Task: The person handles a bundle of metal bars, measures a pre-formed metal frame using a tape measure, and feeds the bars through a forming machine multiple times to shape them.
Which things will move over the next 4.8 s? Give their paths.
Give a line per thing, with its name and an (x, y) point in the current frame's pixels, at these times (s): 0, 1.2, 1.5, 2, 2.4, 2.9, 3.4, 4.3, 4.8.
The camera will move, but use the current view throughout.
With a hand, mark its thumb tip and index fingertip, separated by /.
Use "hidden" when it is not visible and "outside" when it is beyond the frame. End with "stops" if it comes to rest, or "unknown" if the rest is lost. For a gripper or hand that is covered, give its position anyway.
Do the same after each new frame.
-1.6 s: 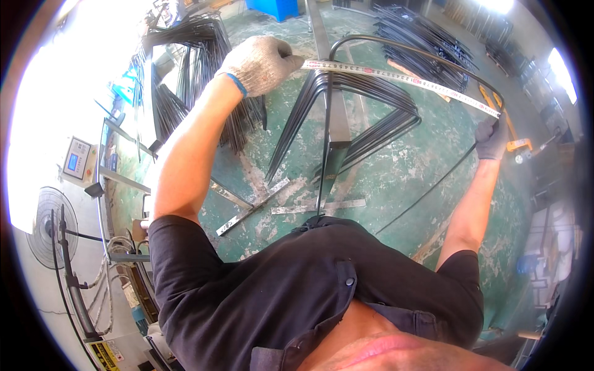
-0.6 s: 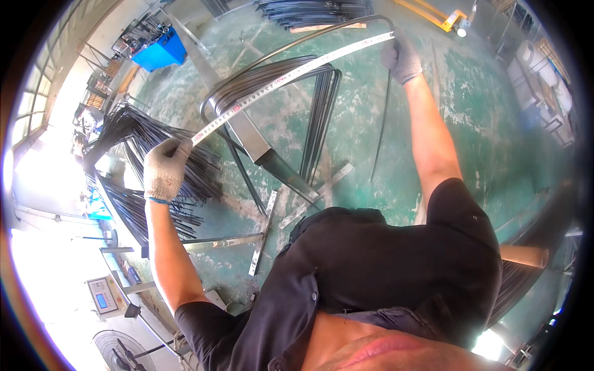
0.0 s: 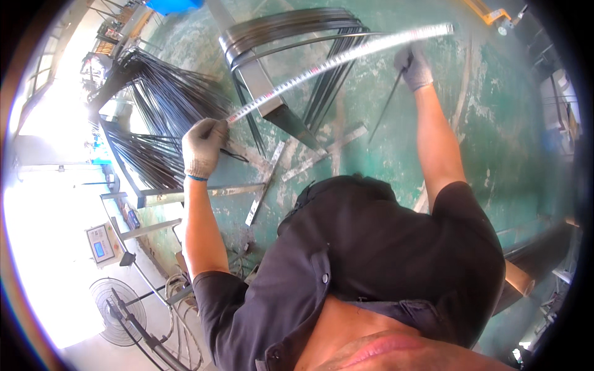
green tape measure: (320, 69) (223, 183) (237, 194) (247, 194) (252, 189) (258, 186) (257, 185) (265, 169) (261, 170)
U-shaped black metal frame: (311, 41) (228, 130) (257, 139) (274, 133) (275, 126) (280, 123) (284, 127) (289, 118) (287, 118)
left hand: (224, 123)/(221, 127) (224, 215)/(231, 215) (233, 223)/(239, 225) (242, 233)/(249, 235) (248, 229)/(255, 231) (252, 226)/(258, 228) stops
right hand: (418, 39)/(407, 55) (319, 91)/(325, 88) (324, 115)/(329, 108) (315, 115)/(322, 103) (319, 106)/(320, 96) (319, 107)/(320, 97) (323, 109)/(324, 96) (313, 109)/(309, 103) (307, 110)/(305, 104)

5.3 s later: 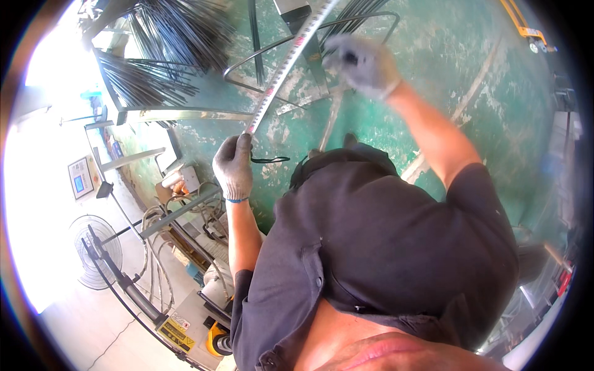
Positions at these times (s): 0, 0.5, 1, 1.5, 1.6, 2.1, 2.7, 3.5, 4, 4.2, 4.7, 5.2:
green tape measure: (280, 76) (356, 108) (298, 123) (266, 122) (237, 146) (243, 120) (200, 53) (196, 74) (197, 69) (191, 72) (189, 65) (190, 59)
U-shaped black metal frame: (311, 30) (311, 30) (311, 30) (311, 30) (332, 56) (274, 38) (269, 35) (266, 36) (259, 38) (255, 43) (259, 39) (267, 37)
left hand: (247, 136)/(251, 140) (262, 137)/(253, 142) (210, 124)/(198, 125) (134, 130)/(122, 133) (137, 140)/(125, 142) (146, 98)/(131, 98) (86, 143)/(78, 142) (59, 142)/(54, 138) (73, 50)/(73, 42) (70, 55)/(71, 47) (77, 50)/(73, 44) (88, 38)/(75, 34)
right hand: (325, 65)/(328, 56) (419, 95)/(414, 95) (358, 117)/(351, 119) (335, 83)/(325, 87) (325, 62)/(318, 70) (311, 22)/(314, 32) (314, 16)/(317, 22) (315, 16)/(318, 21) stops

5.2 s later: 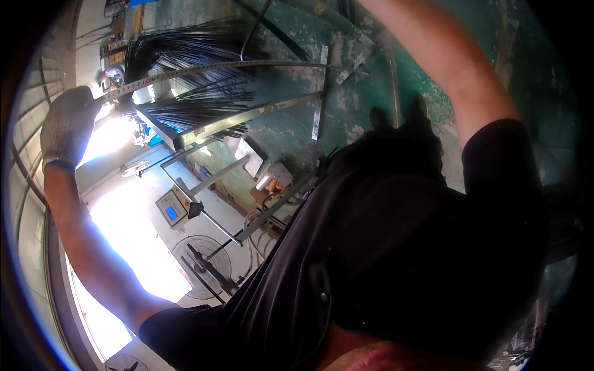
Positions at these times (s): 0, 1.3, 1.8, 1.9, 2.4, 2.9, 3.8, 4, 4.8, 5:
green tape measure: (195, 69) (203, 95) (231, 117) (245, 126) (302, 123) (355, 123) (334, 329) (316, 336) (284, 345) (280, 346)
U-shaped black metal frame: (262, 15) outside outside outside outside hidden hidden hidden hidden hidden
left hand: (96, 103)/(84, 107) (124, 103)/(119, 112) (191, 143)/(190, 144) (221, 139)/(221, 140) (323, 120)/(328, 124) (343, 122)/(347, 109) (433, 245)/(437, 232) (431, 250)/(436, 239) (435, 254)/(435, 246) (435, 252)/(437, 244)
right hand: outside outside outside outside outside (356, 74)/(342, 64) (344, 327)/(324, 335) (295, 348)/(285, 349) (282, 337)/(281, 337) (279, 344)/(276, 343)

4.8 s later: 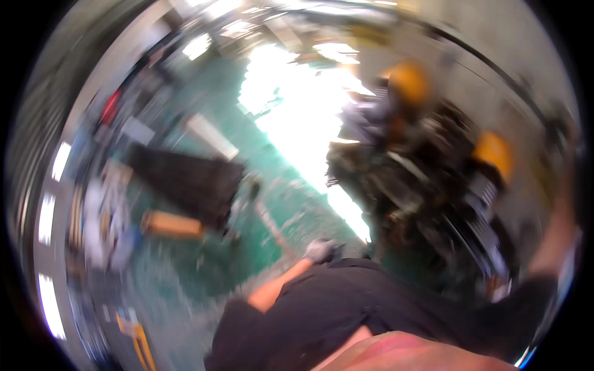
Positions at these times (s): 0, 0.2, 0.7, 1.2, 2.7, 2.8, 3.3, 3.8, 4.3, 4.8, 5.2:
green tape measure: (545, 114) (547, 98) hidden hidden hidden hidden hidden hidden hidden hidden hidden
bundle of black metal bars: hidden hidden hidden hidden hidden hidden hidden (204, 182) (214, 190) (225, 184) (261, 177)
left hand: (331, 241)/(332, 244) (333, 239)/(332, 240) (313, 243)/(315, 243) (219, 212)/(218, 210) (153, 214)/(152, 217) (153, 214)/(152, 216) (154, 208)/(152, 210) (199, 195)/(201, 197) (206, 178)/(207, 179) (199, 167)/(200, 167) (198, 136)/(201, 134)
right hand: (544, 117)/(545, 111) (549, 108)/(551, 105) (520, 91)/(524, 90) unknown

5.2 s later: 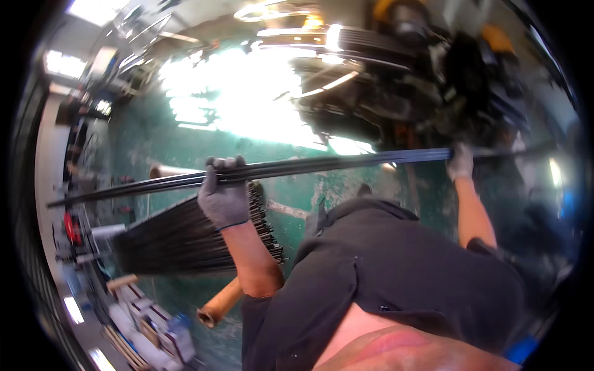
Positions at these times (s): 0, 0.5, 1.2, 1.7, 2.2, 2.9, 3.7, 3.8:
bundle of black metal bars: (320, 164) (359, 115) (366, 68) (370, 63) (358, 67) (368, 67) (402, 68) (412, 70)
left hand: (203, 169)/(206, 162) (253, 77)/(257, 71) (263, 40)/(267, 36) (305, 42)/(308, 40) (288, 40)/(294, 38) (285, 37)/(290, 36) (311, 47)/(312, 40) (311, 50)/(312, 43)
right hand: (456, 157)/(454, 146) (453, 133)/(450, 126) (465, 73)/(463, 76) (447, 64)/(446, 68) (447, 61)/(444, 64) (447, 63)/(449, 68) (451, 68)/(448, 72) (454, 70)/(452, 74)

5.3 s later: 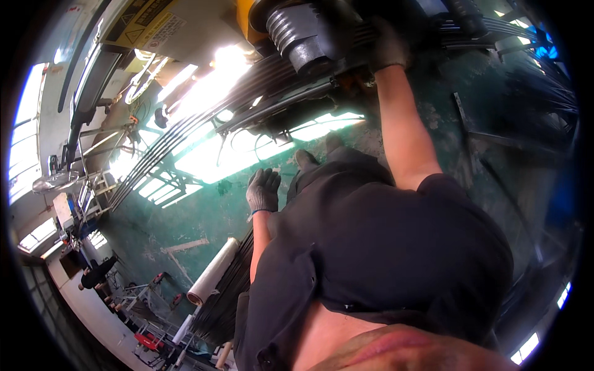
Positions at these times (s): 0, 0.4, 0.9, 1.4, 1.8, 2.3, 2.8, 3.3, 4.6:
bundle of black metal bars: (283, 72) (280, 75) (342, 30) (342, 30) (342, 30) (342, 30) (342, 30) (333, 33) (355, 29)
left hand: (259, 176)/(263, 167) (263, 174)/(268, 165) (259, 181)/(261, 176) (284, 136)/(286, 135) (295, 137)/(293, 136) (264, 164)/(266, 163) (217, 158)/(216, 158) (87, 143)/(87, 131) unknown
right hand: (366, 24)/(370, 22) (385, 19)/(392, 18) (373, 82)/(374, 94) (387, 95)/(390, 96) (403, 115)/(407, 120) (390, 145)/(394, 149) (380, 48)/(377, 43) outside outside/(364, 1)

